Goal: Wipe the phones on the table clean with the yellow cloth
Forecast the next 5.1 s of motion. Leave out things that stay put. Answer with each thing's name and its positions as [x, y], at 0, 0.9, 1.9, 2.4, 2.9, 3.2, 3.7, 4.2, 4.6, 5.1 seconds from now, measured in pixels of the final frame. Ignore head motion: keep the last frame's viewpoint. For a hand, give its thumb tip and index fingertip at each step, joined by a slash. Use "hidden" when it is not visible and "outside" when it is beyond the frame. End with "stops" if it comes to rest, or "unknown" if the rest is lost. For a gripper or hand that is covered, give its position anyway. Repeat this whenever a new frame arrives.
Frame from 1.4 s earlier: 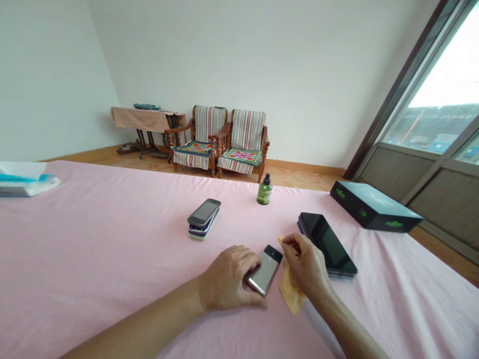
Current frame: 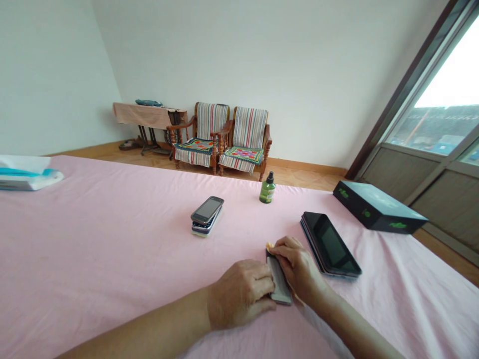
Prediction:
silver and black phone: [278, 280] [276, 273] [264, 269] [264, 269] [263, 271] [261, 268] [267, 268] stops
yellow cloth: [270, 247] [274, 298] [288, 310] [295, 316] [272, 278] [254, 270] [286, 289] [281, 294] [282, 296] [296, 278]
left hand: [281, 311]/[274, 301] [279, 320]/[275, 242] [266, 305]/[262, 248] [267, 305]/[262, 248] [265, 302]/[260, 245] [264, 301]/[261, 249] [262, 295]/[260, 244] [266, 286]/[275, 257] [264, 283]/[275, 258] [275, 310]/[264, 244]
right hand: [276, 253]/[265, 257] [285, 306]/[273, 317] [271, 250]/[263, 256] [280, 279]/[270, 280] [265, 257]/[255, 255] [263, 272]/[250, 277] [281, 280]/[271, 288] [285, 294]/[275, 302] [297, 300]/[284, 303] [287, 253]/[287, 257]

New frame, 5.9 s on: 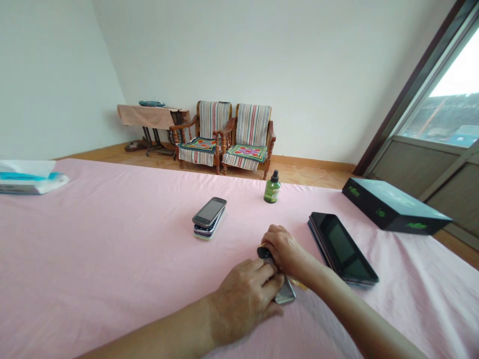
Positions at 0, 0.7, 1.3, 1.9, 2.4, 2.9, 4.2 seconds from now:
silver and black phone: [278, 278] [272, 267] [271, 270] [271, 271] [275, 283] stops
yellow cloth: [302, 287] [299, 287] [261, 251] [286, 263] [273, 256] stops
left hand: [290, 318]/[286, 283] [278, 298]/[279, 292] [272, 293]/[270, 300] [277, 310]/[268, 239] [282, 325]/[273, 257] [282, 324]/[273, 259] [281, 321]/[270, 253]
right hand: [267, 244]/[262, 251] [288, 260]/[282, 268] [268, 253]/[257, 261] [282, 252]/[274, 251] [280, 260]/[271, 265] [278, 260]/[268, 263] [278, 260]/[267, 264]

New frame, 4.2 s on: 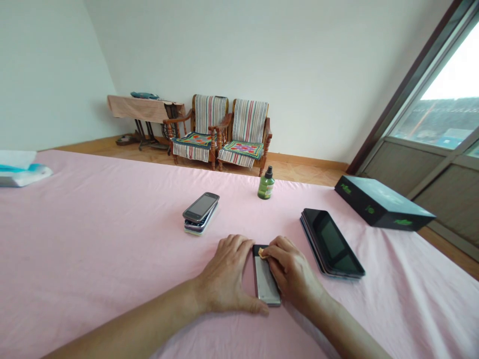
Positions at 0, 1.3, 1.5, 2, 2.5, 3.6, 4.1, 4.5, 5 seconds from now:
silver and black phone: [266, 276] [266, 274] [265, 276] [258, 269] [266, 283] [267, 280] [264, 278] stops
yellow cloth: [263, 253] [265, 249] [265, 250] [268, 257] [270, 258] [277, 262] [272, 249] [264, 245] [265, 263]
left hand: [269, 315]/[261, 248] [269, 315]/[261, 247] [266, 318]/[260, 251] [266, 317]/[258, 234] [261, 296]/[261, 237] [273, 328]/[269, 243] [270, 326]/[264, 239] [268, 321]/[267, 243] [268, 325]/[264, 243]
right hand: [269, 255]/[258, 260] [272, 253]/[261, 255] [271, 254]/[260, 254] [268, 257]/[257, 257] [268, 260]/[257, 260] [270, 256]/[261, 260] [274, 253]/[265, 256] [271, 249]/[257, 244] [271, 270]/[259, 276]

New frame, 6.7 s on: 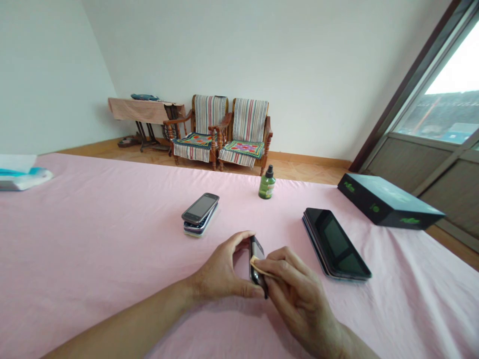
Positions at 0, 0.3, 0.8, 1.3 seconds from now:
silver and black phone: [257, 264] [256, 264] [255, 262] [251, 256]
yellow cloth: [260, 267] [275, 298] [269, 286] [272, 284]
left hand: [263, 301]/[256, 234] [265, 292]/[256, 234] [272, 289]/[258, 240] [263, 279]/[253, 239]

